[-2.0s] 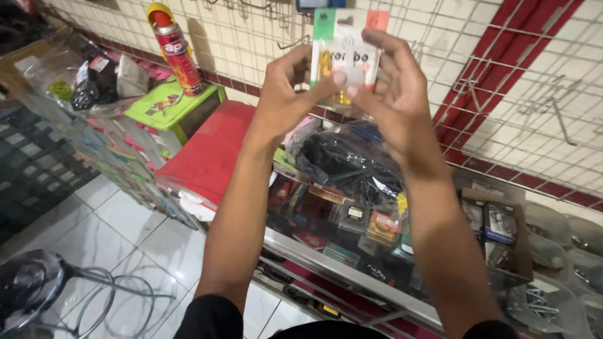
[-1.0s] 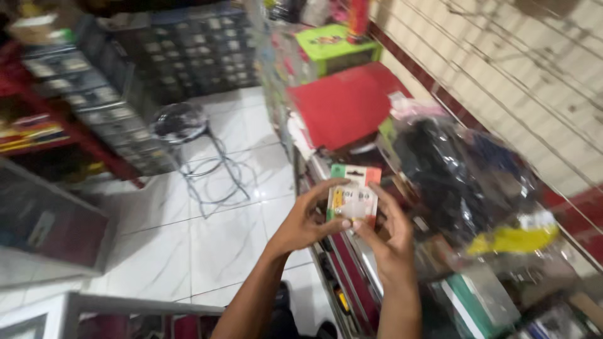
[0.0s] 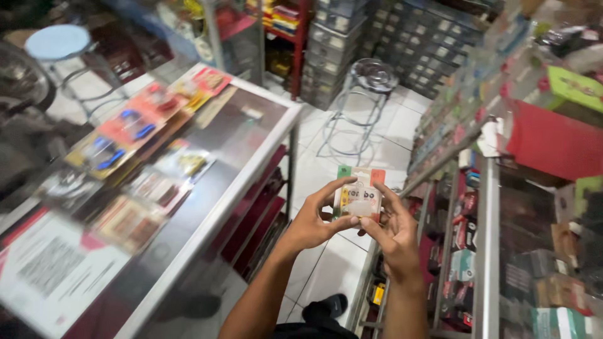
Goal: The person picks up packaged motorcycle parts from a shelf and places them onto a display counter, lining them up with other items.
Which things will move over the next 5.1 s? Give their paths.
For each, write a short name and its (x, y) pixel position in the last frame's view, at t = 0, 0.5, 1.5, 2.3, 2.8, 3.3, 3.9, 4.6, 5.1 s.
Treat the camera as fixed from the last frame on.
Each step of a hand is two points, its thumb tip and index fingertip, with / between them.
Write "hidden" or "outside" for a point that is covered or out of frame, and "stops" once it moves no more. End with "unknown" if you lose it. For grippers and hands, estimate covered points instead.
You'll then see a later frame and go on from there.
green-white-red blister pack with gold part: (359, 198) (232, 224) (170, 290) outside outside hidden hidden hidden hidden
left hand: (359, 223)/(356, 179) (239, 256)/(224, 207) (204, 304)/(153, 284) outside outside unknown
right hand: (364, 220)/(374, 182) (246, 248)/(248, 204) (197, 299)/(170, 267) outside outside unknown

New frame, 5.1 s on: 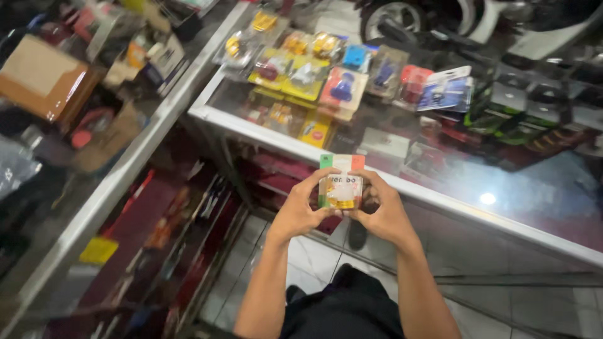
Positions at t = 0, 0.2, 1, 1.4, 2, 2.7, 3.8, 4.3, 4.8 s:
green-white-red blister pack with gold part: (341, 183) (355, 140) (438, 39) (428, 18) (447, 43) (460, 45) (456, 50) (458, 44) (467, 35)
left hand: (337, 213)/(340, 174) (346, 196)/(351, 154) (390, 143)/(398, 105) (379, 128)/(391, 98) (391, 135)/(403, 106) (402, 144)/(399, 112) (397, 144)/(392, 117) (401, 137)/(406, 112) (398, 101)/(415, 72)
right hand: (346, 213)/(353, 175) (354, 197)/(363, 163) (391, 150)/(406, 120) (396, 134)/(413, 106) (417, 134)/(426, 104) (410, 132)/(420, 104) (407, 127)/(420, 96) (412, 128)/(426, 93) (417, 119)/(424, 90)

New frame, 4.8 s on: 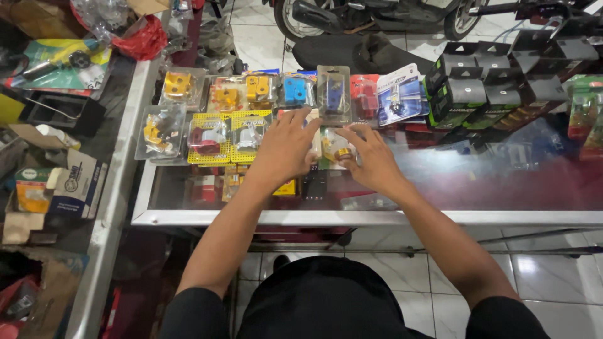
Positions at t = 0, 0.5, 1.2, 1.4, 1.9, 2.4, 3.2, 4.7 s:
green-white-red blister pack with gold part: (337, 148) (342, 144) (337, 147) (339, 147) (362, 178) (362, 178) (362, 178) hidden
left hand: (312, 157)/(319, 121) (302, 151)/(316, 125) (302, 155)/(319, 120) (305, 156)/(322, 119) (329, 168)/(339, 132) (372, 188)/(383, 151) outside outside
right hand: (342, 164)/(339, 131) (343, 163)/(340, 132) (345, 162)/(342, 128) (349, 161)/(347, 128) (366, 177)/(366, 140) (394, 192)/(400, 152) outside outside

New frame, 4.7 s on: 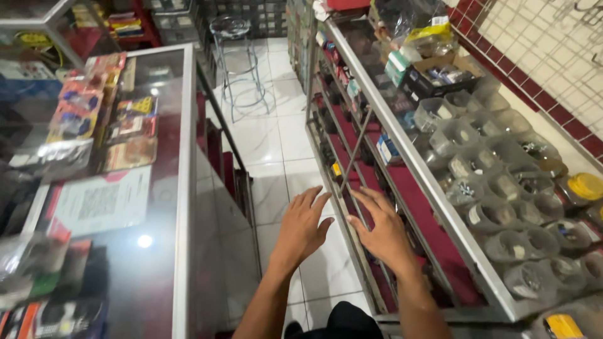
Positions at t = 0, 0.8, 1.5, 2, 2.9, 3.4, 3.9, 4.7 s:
left hand: (330, 221)/(328, 193) (351, 128)/(342, 101) (340, 77)/(338, 52) (329, 29)/(332, 6) outside outside outside unknown
right hand: (350, 219)/(354, 191) (360, 119)/(366, 92) (350, 68)/(355, 48) (341, 26)/(348, 8) outside outside outside outside

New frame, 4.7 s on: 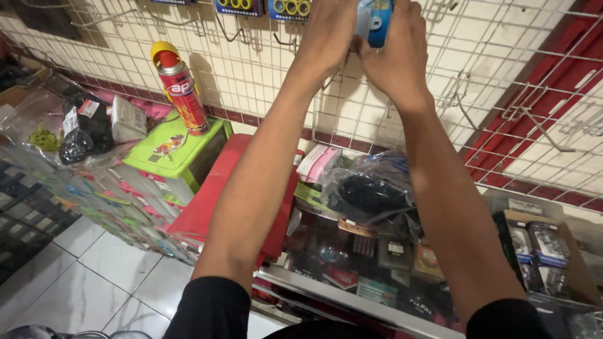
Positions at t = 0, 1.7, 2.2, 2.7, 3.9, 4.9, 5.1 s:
blue KNZ blister pack: (372, 19) (357, 42) (363, 42) (350, 101) outside outside hidden
right hand: (361, 41)/outside (352, 61)/(372, 20) (361, 64)/(377, 30) (356, 135)/(367, 101) outside/(266, 323) unknown

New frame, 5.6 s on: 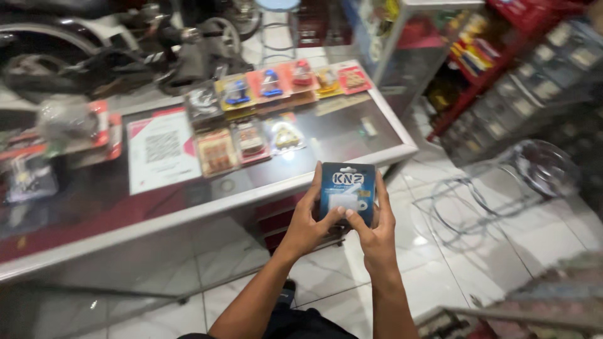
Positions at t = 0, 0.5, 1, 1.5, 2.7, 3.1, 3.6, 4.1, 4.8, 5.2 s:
blue KNZ blister pack: (348, 194) (256, 213) (112, 264) outside outside outside outside outside outside outside
left hand: (343, 210)/(318, 162) (257, 230)/(218, 199) (109, 283)/(64, 254) outside outside outside outside outside outside outside
right hand: (346, 212)/(374, 172) (264, 231)/(272, 181) (119, 281)/(130, 221) outside outside outside outside outside outside outside

